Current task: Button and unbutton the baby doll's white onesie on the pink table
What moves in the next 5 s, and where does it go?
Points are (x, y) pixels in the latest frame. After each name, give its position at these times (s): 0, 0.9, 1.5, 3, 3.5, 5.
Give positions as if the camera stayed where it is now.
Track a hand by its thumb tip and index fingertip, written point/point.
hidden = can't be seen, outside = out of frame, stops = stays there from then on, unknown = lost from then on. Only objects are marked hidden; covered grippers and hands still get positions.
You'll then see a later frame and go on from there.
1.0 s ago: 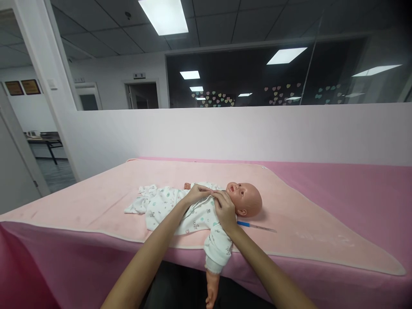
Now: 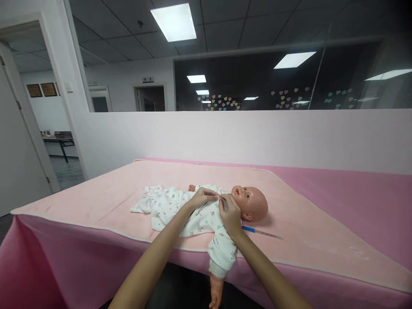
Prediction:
left hand: (219, 200)/(221, 196) (219, 201)/(222, 198) (218, 199)/(221, 193) (209, 192)/(213, 193) (211, 197)/(216, 197) (213, 196)/(214, 196)
right hand: (223, 200)/(218, 198) (224, 203)/(217, 198) (223, 202)/(217, 199) (213, 202)/(208, 200) (215, 201)/(211, 202) (209, 204)/(208, 206)

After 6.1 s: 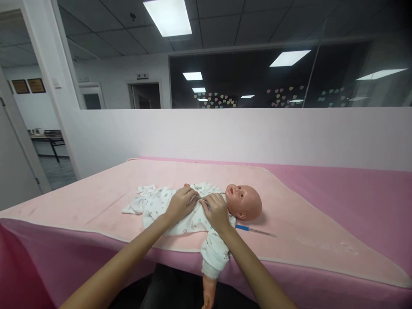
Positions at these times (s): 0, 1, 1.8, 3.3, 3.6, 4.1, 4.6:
left hand: (196, 198)/(200, 197) (202, 200)/(202, 202) (203, 204)/(203, 203) (203, 203)/(205, 204) (190, 208)/(194, 202) (180, 208)/(186, 201) (179, 207)/(185, 203)
right hand: (203, 201)/(203, 205) (204, 204)/(201, 203) (207, 203)/(202, 202) (210, 201)/(205, 201) (205, 206)/(198, 206) (185, 209)/(185, 207) (186, 213)/(184, 209)

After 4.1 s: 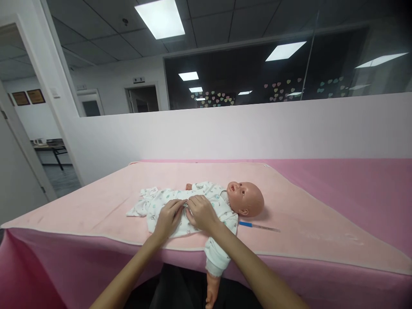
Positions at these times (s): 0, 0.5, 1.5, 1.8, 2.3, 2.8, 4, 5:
left hand: (183, 208)/(188, 201) (182, 208)/(188, 204) (184, 211)/(188, 209) (185, 212)/(188, 209) (185, 213)/(188, 209) (183, 212)/(188, 209) (184, 214)/(184, 216) (182, 207)/(180, 212)

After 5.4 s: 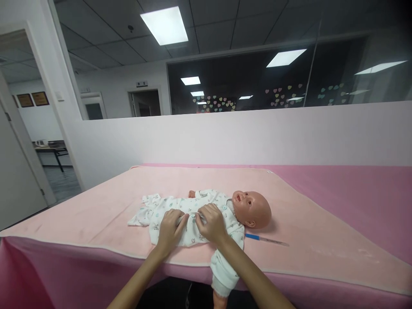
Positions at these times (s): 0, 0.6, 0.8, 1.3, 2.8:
right hand: (199, 214)/(200, 219) (200, 214)/(200, 219) (200, 214)/(200, 219) (201, 211)/(200, 214) (275, 218)/(276, 213)

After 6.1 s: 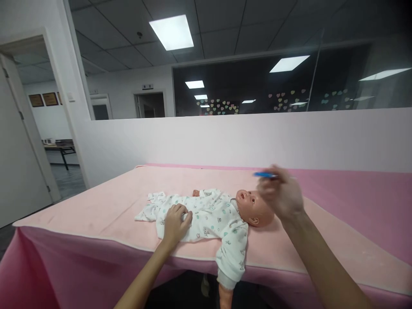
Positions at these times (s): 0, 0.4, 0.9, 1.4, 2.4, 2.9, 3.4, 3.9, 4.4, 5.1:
thermometer with blue cap: (272, 176) (238, 213) (265, 196) (271, 231) (268, 234) (265, 233) (269, 233) stops
left hand: (189, 210)/(188, 216) (190, 210)/(188, 215) (189, 211)/(187, 216) (189, 210)/(188, 216) (231, 209)/(234, 203) (228, 208)/(232, 208) (228, 207)/(230, 209) (226, 206)/(228, 211) (225, 206)/(227, 211) (220, 206)/(222, 203)
right hand: (248, 180)/(238, 195) (246, 186)/(240, 205) (252, 189)/(245, 203) (265, 229)/(262, 229) (254, 232)/(251, 230) (255, 232)/(252, 225) (239, 211)/(232, 210) (231, 208)/(222, 202) (231, 206)/(225, 199) (234, 205)/(229, 200)

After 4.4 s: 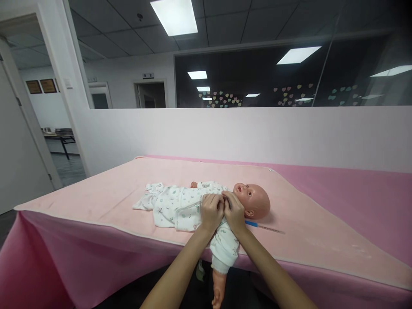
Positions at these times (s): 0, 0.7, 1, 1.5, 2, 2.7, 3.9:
left hand: (221, 200)/(223, 205) (217, 200)/(218, 197) (210, 201)/(213, 202) (209, 202)/(211, 200) (209, 202)/(210, 197) (206, 205)/(209, 203) (198, 208)/(201, 207)
right hand: (228, 200)/(221, 194) (230, 199)/(226, 195) (230, 201)/(222, 196) (216, 205)/(211, 203) (216, 205)/(210, 203) (217, 204)/(213, 204) (217, 203)/(214, 202)

